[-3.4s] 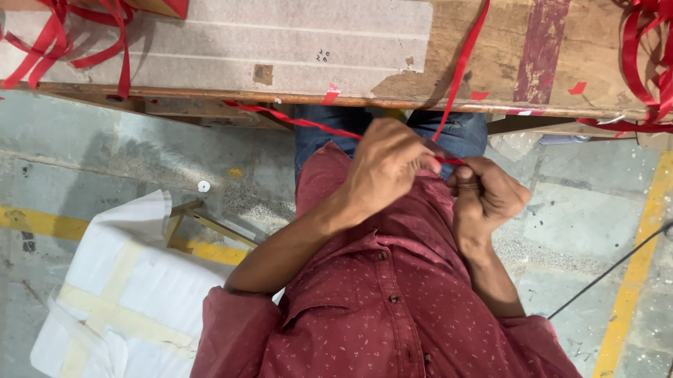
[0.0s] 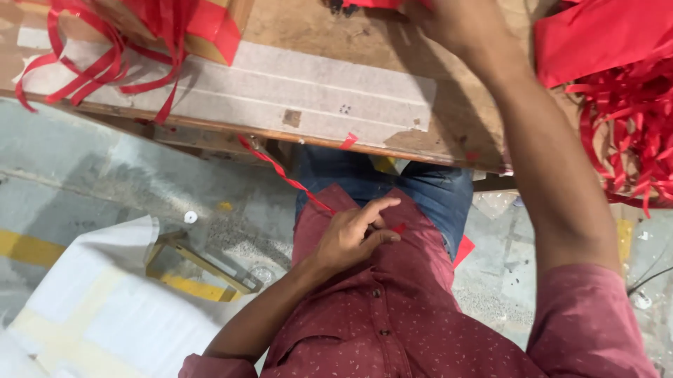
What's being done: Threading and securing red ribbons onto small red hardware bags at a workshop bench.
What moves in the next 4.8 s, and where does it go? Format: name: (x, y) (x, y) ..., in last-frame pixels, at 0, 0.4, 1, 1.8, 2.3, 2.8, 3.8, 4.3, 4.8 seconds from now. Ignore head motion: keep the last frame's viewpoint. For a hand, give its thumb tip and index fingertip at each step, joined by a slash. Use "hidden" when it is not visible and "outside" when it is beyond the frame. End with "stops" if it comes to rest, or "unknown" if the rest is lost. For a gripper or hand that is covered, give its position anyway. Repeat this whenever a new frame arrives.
red zippered HARDWARE bag: hidden (367, 10) (390, 103) (393, 105) (400, 107) (400, 113) stops
long red ribbon: (294, 184) (288, 184) (290, 177) (300, 166) (307, 173) stops
left hand: (395, 237)/(395, 201) (387, 234)/(385, 199) (392, 212)/(389, 184) (398, 170)/(372, 146) (397, 160)/(365, 154) (381, 171)/(380, 161) (391, 177)/(392, 160) (391, 174)/(393, 164) (389, 174)/(392, 168)

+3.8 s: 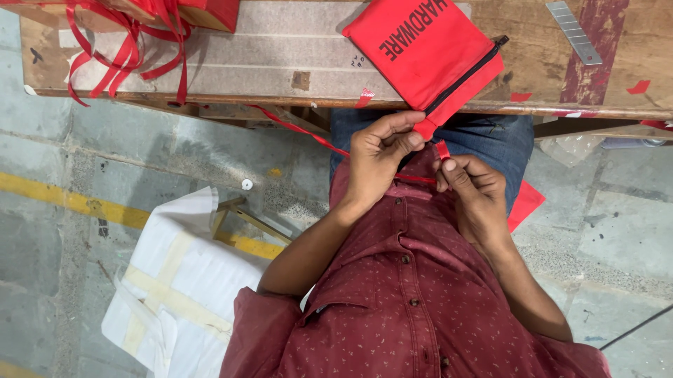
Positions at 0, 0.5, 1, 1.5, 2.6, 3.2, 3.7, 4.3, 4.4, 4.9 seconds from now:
left hand: (417, 135)/(419, 114) (417, 133)/(421, 119) (415, 132)/(419, 124) (415, 133)/(420, 124) (410, 135)/(414, 118) (409, 134)/(411, 120) (408, 135)/(409, 114) (403, 126)/(409, 116) (403, 125)/(407, 114) (390, 125)/(389, 112)
right hand: (451, 166)/(438, 166) (450, 166)/(438, 167) (448, 155)/(437, 160) (445, 145)/(436, 153) (437, 142)/(427, 137) (429, 149)/(423, 143) (426, 141)/(420, 132) (423, 138)/(417, 133) (422, 139)/(416, 133) (417, 140)/(412, 131)

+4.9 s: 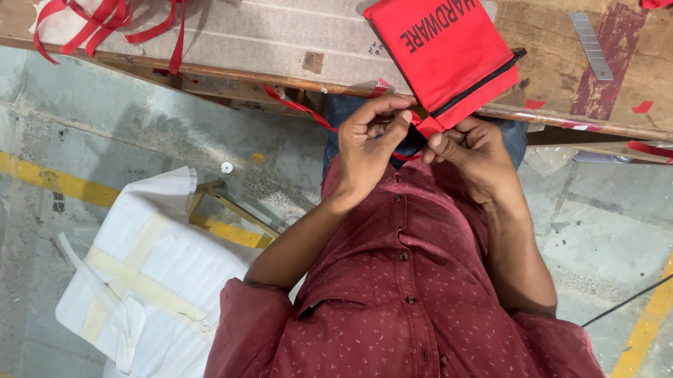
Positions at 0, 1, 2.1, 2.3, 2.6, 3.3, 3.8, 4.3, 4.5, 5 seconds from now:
red zippered HARDWARE bag: (443, 55) (444, 40) (448, 203) (469, 145) (454, 211) (446, 216) (433, 188) (471, 168) (458, 181) (420, 212)
long red ribbon: (319, 118) (313, 129) (294, 134) (304, 133) (327, 143) (331, 141) (320, 132) (308, 130) (305, 133) (315, 150)
left hand: (407, 117)/(408, 104) (418, 148)/(417, 135) (442, 150)/(437, 174) (450, 154)/(468, 143) (476, 183)/(487, 160) (469, 174)/(498, 163) (465, 152)/(477, 147) (444, 143)/(443, 136) (438, 145)/(447, 152) (474, 178)/(480, 160)
right hand: (433, 136)/(427, 126) (439, 128)/(440, 112) (477, 173)/(481, 171) (475, 176)/(479, 166) (528, 165)/(514, 143) (479, 140)/(469, 135) (453, 179)/(497, 130) (510, 129)/(512, 136) (499, 143)/(507, 145) (490, 153)/(492, 143)

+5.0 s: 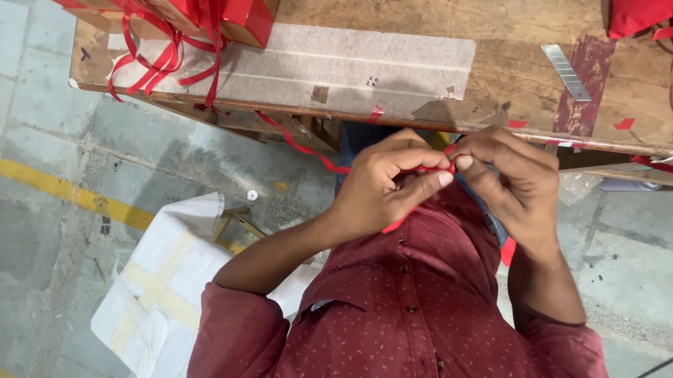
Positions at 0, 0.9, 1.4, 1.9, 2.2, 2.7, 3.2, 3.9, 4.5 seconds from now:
red zippered HARDWARE bag: (405, 210) (409, 218) (421, 201) (419, 196) (420, 195) (416, 190) (412, 149) (522, 13) hidden
long red ribbon: (318, 156) (329, 148) (321, 148) (320, 146) (321, 147) (316, 148) (318, 156) (421, 150) (422, 191)
snap-off cutter blade: (566, 72) (566, 72) (566, 72) (566, 72) (566, 72) (566, 72) (566, 72) (566, 72) (521, 108)
left hand: (446, 178)/(452, 164) (443, 170)/(460, 149) (434, 152)/(439, 146) (434, 150)/(439, 155) (436, 149)/(441, 161) (421, 146)/(427, 152) (432, 175)/(437, 187) (409, 159)/(422, 159) (416, 205)/(420, 197)
right hand: (461, 159)/(462, 152) (462, 154)/(453, 150) (441, 173)/(451, 156) (445, 163)/(448, 155) (445, 160)/(450, 154) (457, 152)/(465, 149) (426, 202)/(441, 167) (564, 9)/(554, 3) (531, 156)/(542, 126)

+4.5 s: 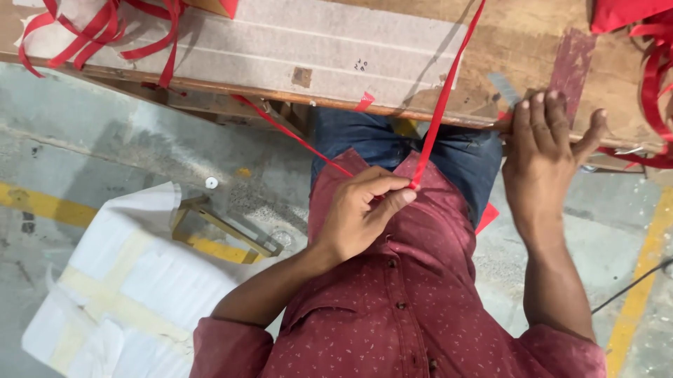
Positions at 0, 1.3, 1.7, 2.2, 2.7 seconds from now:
long red ribbon: (415, 181) (360, 143) (351, 139) (341, 139) (340, 133)
snap-off cutter blade: (505, 89) hidden hidden hidden (461, 158)
left hand: (409, 196)/(411, 186) (462, 193)/(469, 181) (463, 194)/(458, 181) (464, 181)/(458, 165) (449, 166)/(444, 158)
right hand: (512, 140)/(527, 111) (480, 197)/(483, 193) (456, 192)/(460, 184) (463, 174)/(457, 181) (474, 174)/(465, 178)

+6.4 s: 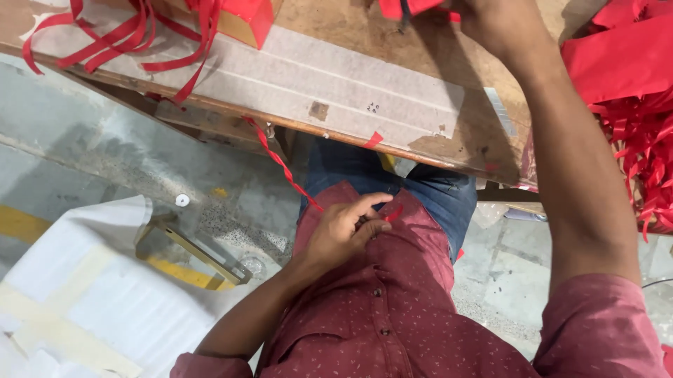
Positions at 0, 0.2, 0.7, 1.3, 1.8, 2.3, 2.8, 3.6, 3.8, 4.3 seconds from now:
red zippered HARDWARE bag: hidden (422, 88) (388, 93) (407, 112) (409, 100) (417, 119) (413, 122) (408, 125) stops
long red ribbon: (290, 178) (296, 174) (304, 184) (320, 182) (327, 169) (315, 175) (310, 175) (306, 176) stops
left hand: (383, 224)/(387, 196) (392, 227)/(396, 200) (403, 231)/(405, 202) (417, 212)/(403, 176) (424, 159)/(393, 124) (410, 178)/(395, 168) (403, 177)/(402, 171) (398, 179)/(397, 175) stops

